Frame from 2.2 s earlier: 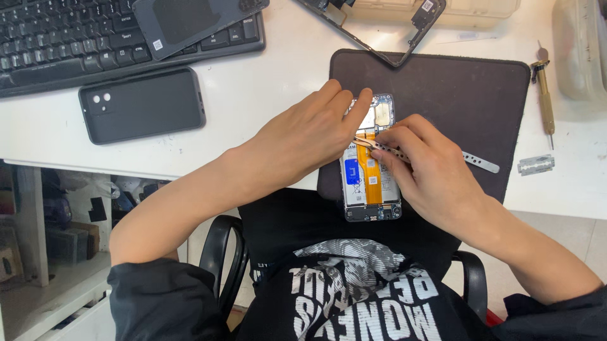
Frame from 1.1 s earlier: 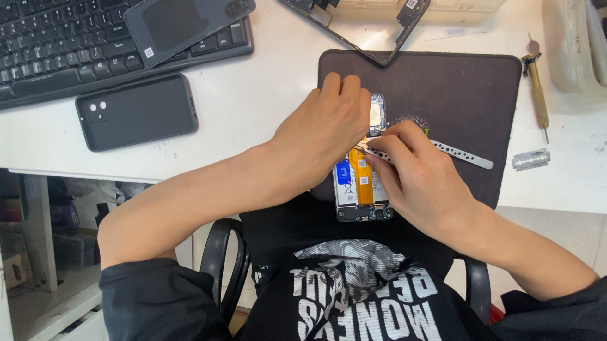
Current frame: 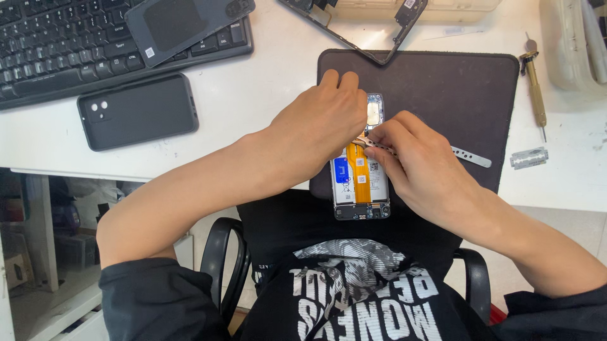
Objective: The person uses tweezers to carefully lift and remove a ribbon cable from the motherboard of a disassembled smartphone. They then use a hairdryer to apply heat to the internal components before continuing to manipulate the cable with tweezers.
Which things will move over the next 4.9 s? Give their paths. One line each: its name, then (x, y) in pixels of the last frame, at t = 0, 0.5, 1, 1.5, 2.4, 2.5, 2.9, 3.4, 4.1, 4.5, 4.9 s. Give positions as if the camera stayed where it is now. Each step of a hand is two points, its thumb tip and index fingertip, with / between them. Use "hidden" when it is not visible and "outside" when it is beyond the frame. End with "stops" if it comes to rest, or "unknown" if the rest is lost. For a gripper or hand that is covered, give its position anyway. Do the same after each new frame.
disassembled smartphone: (358, 157) (359, 158) (359, 159) (356, 160) (356, 161) (357, 161) (358, 160) (356, 161) (368, 164) (371, 163) (374, 162)
curved perforated metal tweezers: (395, 152) (394, 153) (423, 161) (435, 148) (428, 145) (425, 149) (423, 145) (419, 145) (429, 145) (435, 139) (441, 132)
left hand: (321, 134)/(338, 111) (327, 138)/(338, 108) (324, 139)/(335, 109) (318, 139)/(334, 109) (315, 136)/(333, 114) (318, 136)/(334, 114) (324, 136)/(333, 115) (323, 136)/(330, 117) (331, 167)/(343, 106) (336, 166)/(342, 103) (337, 164)/(343, 104)
right hand: (371, 150)/(376, 141) (370, 151)/(376, 142) (404, 161)/(411, 149) (420, 152)/(424, 140) (410, 151)/(414, 139) (408, 152)/(413, 141) (404, 148)/(414, 139) (404, 152)/(414, 138) (419, 158)/(429, 140) (433, 152)/(445, 136) (458, 146)/(461, 128)

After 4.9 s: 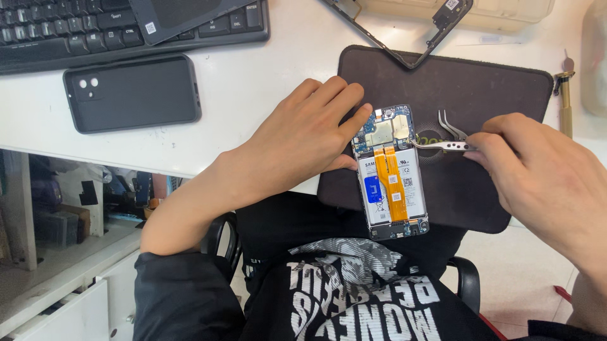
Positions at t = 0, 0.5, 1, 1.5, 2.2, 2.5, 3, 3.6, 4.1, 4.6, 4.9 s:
disassembled smartphone: (390, 172) (390, 171) (389, 170) (389, 168) (412, 158) (420, 161) stops
curved perforated metal tweezers: (461, 146) (463, 162) (422, 164) (420, 147) (408, 190) (409, 188) (404, 188) (403, 189) (403, 189) (428, 192) (436, 192)
left hand: (348, 170)/(363, 107) (350, 171)/(363, 111) (349, 172)/(359, 114) (351, 172)/(358, 112) (367, 175)/(357, 123) (375, 174)/(359, 129) stops
right hand: (478, 163)/(484, 144) (462, 172)/(460, 152) (409, 170)/(411, 150) (402, 148)/(403, 129) (402, 188)/(393, 167) (406, 191)/(394, 167) (399, 194)/(387, 164) (399, 191)/(389, 163) (401, 194)/(390, 163) (426, 213)/(410, 183) (420, 202)/(410, 183)

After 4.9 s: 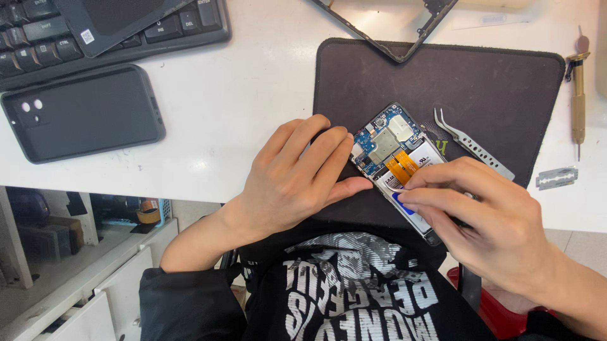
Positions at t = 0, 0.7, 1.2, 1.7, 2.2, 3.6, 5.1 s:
curved perforated metal tweezers: (432, 199) (424, 191) (418, 194) (419, 195) (424, 193) (420, 193) (419, 185)
left hand: (366, 184)/(344, 139) (367, 186)/(345, 141) (364, 184)/(343, 143) (363, 185)/(342, 146) (366, 187)/(343, 150) (363, 189)/(342, 153) (364, 188)/(343, 156)
right hand: (415, 208)/(404, 191) (408, 197)/(398, 178) (413, 206)/(395, 180) (405, 203)/(399, 179) (396, 198)/(399, 175) (394, 206)/(396, 183) (408, 198)/(399, 175)

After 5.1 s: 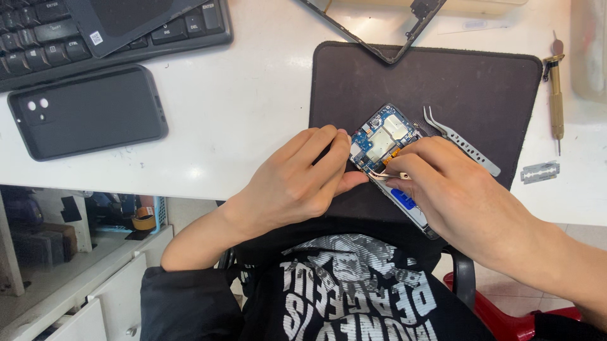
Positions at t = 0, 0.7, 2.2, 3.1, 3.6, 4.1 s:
curved perforated metal tweezers: (462, 143) (462, 143) (434, 170) stops
left hand: (360, 180)/(340, 150) (357, 177)/(345, 141) (359, 177)/(368, 133) stops
right hand: (402, 190)/(393, 168) (418, 206)/(426, 164) (426, 191)/(417, 163) (431, 189)/(413, 155) (413, 176)/(411, 154) (422, 188)/(413, 159)

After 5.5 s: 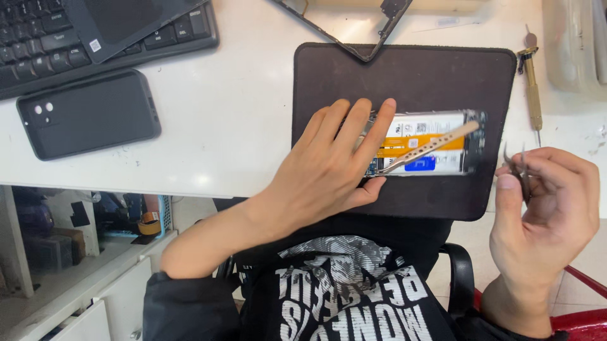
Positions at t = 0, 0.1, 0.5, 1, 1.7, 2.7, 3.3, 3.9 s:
disassembled smartphone: (413, 144) (416, 130) (422, 126) stops
curved perforated metal tweezers: (521, 178) (508, 178) (435, 231) (418, 228) (413, 225) (413, 226) (425, 226) (430, 205)
left hand: (374, 175)/(382, 102) (390, 175)/(379, 106) (356, 201)/(361, 126) (372, 203)/(367, 132) (374, 199)/(364, 140) (374, 198)/(363, 141) (372, 200)/(363, 139) (376, 198)/(364, 135)
right hand: (507, 175)/(523, 163) (495, 176)/(509, 162) (422, 224)/(426, 202) (406, 219)/(409, 196) (400, 216)/(404, 198) (401, 221)/(408, 208) (410, 226)/(414, 207) (421, 210)/(418, 188)

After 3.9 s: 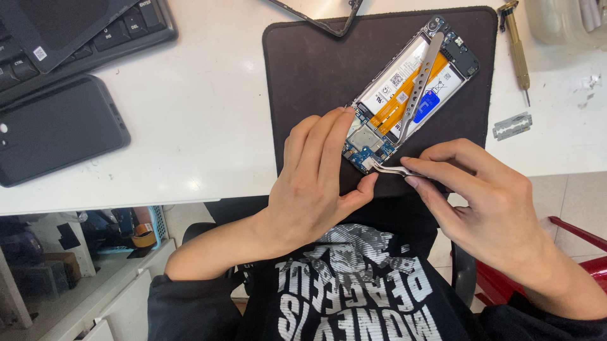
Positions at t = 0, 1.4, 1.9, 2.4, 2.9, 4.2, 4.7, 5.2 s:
disassembled smartphone: (408, 96) (408, 97) (408, 95) (409, 99) (409, 102) (408, 103) (375, 113) (356, 104)
curved perforated metal tweezers: (423, 176) (420, 166) (421, 165) (418, 165) (416, 173) (429, 200) (432, 159) (452, 191)
left hand: (367, 177)/(346, 111) (368, 178)/(349, 110) (368, 178)/(349, 110) (365, 179)/(350, 109) (362, 182)/(350, 111) (361, 182)/(348, 111) (368, 200)/(333, 146) (359, 207)/(379, 143)
right hand: (414, 183)/(409, 160) (411, 177)/(400, 154) (404, 177)/(400, 156) (402, 177)/(399, 155) (422, 196)/(397, 163) (438, 215)/(426, 190) (431, 158)/(425, 142) (442, 187)/(440, 163)

